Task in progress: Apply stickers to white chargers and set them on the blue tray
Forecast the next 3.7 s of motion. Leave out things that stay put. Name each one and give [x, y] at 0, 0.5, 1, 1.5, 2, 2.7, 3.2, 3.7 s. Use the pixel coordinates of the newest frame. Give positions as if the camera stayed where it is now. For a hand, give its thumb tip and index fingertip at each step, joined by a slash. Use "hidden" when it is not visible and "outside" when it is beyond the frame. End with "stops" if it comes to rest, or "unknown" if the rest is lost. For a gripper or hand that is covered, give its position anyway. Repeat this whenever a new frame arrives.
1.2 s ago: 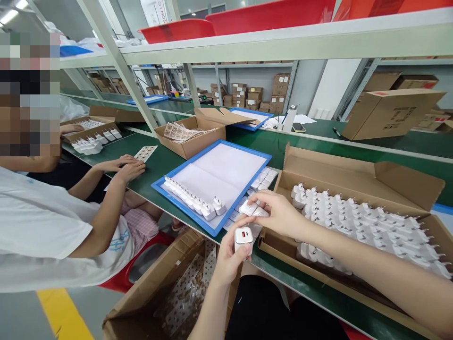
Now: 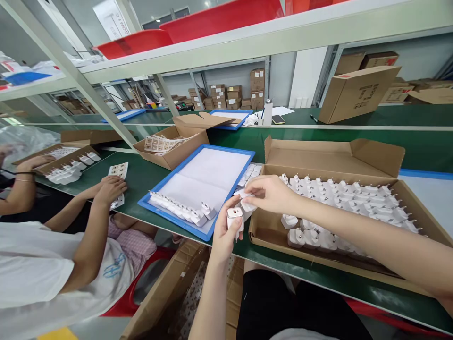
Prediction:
white USB charger: [235, 220] [226, 219] [255, 242] [321, 255] [410, 274] [322, 230] [332, 278] [335, 276]
sheet of white faceplate stickers: [245, 200] [243, 201] [330, 224] [325, 232] [376, 222] [343, 212] stops
single white faceplate sticker: hidden hidden hidden hidden [431, 245] [418, 231] [369, 262] [351, 291]
left hand: [242, 214]/[240, 198] [234, 208]/[230, 201] [263, 231]/[258, 226] unknown
right hand: [242, 198]/[246, 198] [255, 181]/[262, 185] [391, 224]/[386, 225] [395, 240]/[390, 224] [450, 215]/[439, 224] [414, 238]/[424, 235] [371, 273]/[375, 261] [356, 301]/[349, 296]

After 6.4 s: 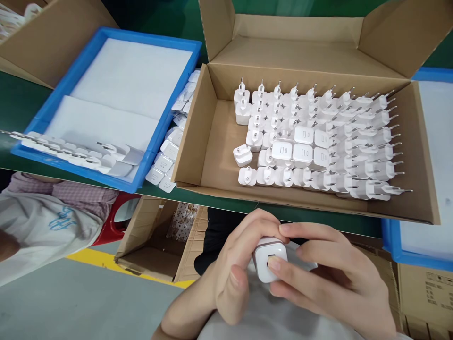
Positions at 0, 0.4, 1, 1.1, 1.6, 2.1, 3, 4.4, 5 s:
white USB charger: [268, 257] [269, 257] [267, 252] [268, 254] [274, 256] [277, 258] [271, 255] [270, 263] [245, 259]
single white faceplate sticker: hidden [270, 260] [267, 255] [268, 256] [276, 259] [279, 261] [274, 259] [272, 267] [245, 264]
left hand: [241, 282]/[291, 251] [253, 253]/[288, 255] [253, 250]/[280, 244] [247, 253]/[279, 251] [255, 247]/[283, 260] [257, 248]/[296, 259] [277, 243]/[305, 242] [282, 279]/[295, 250] [246, 258]/[262, 247]

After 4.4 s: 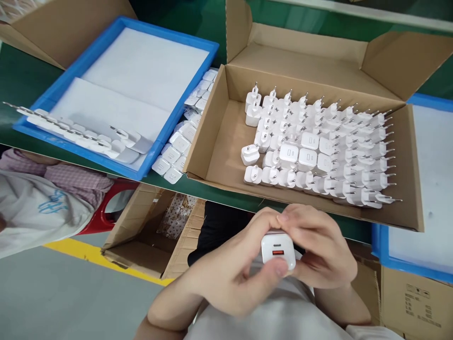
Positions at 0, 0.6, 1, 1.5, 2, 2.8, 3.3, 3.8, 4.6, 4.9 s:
white USB charger: [277, 249] [253, 245] [256, 221] [247, 126] stops
white charger with tan adhesive backing: [129, 138] [129, 138] [129, 138] [129, 138] [164, 163] [258, 230] [263, 234] [259, 233] stops
single white faceplate sticker: [279, 252] [254, 249] [256, 226] hidden hidden hidden hidden hidden hidden hidden
left hand: [288, 263]/[300, 240] [258, 241]/[269, 235] [220, 292]/[225, 201] [134, 186]/[142, 182] [132, 143]/[124, 122] [248, 243]/[256, 209] [245, 234]/[264, 205] [245, 246]/[261, 201] [265, 247]/[275, 212] [267, 244]/[281, 216]
right hand: [281, 262]/[281, 231] [258, 250]/[258, 212] [251, 233]/[236, 196] [248, 127]/[246, 135] [240, 117]/[228, 108] [245, 262]/[251, 213] [261, 265]/[268, 221] [254, 249]/[272, 234] [276, 241]/[270, 253] [274, 241]/[269, 252]

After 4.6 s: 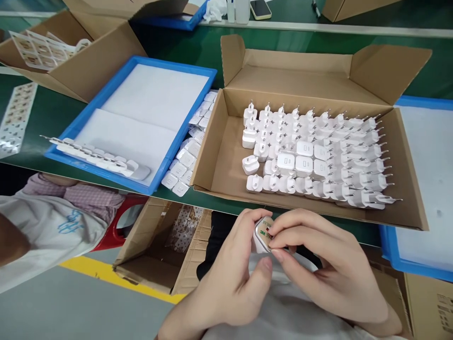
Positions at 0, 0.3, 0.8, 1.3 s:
left hand: [268, 251]/[276, 217] [270, 248]/[281, 220] [267, 246]/[276, 225] [266, 250]/[273, 227]

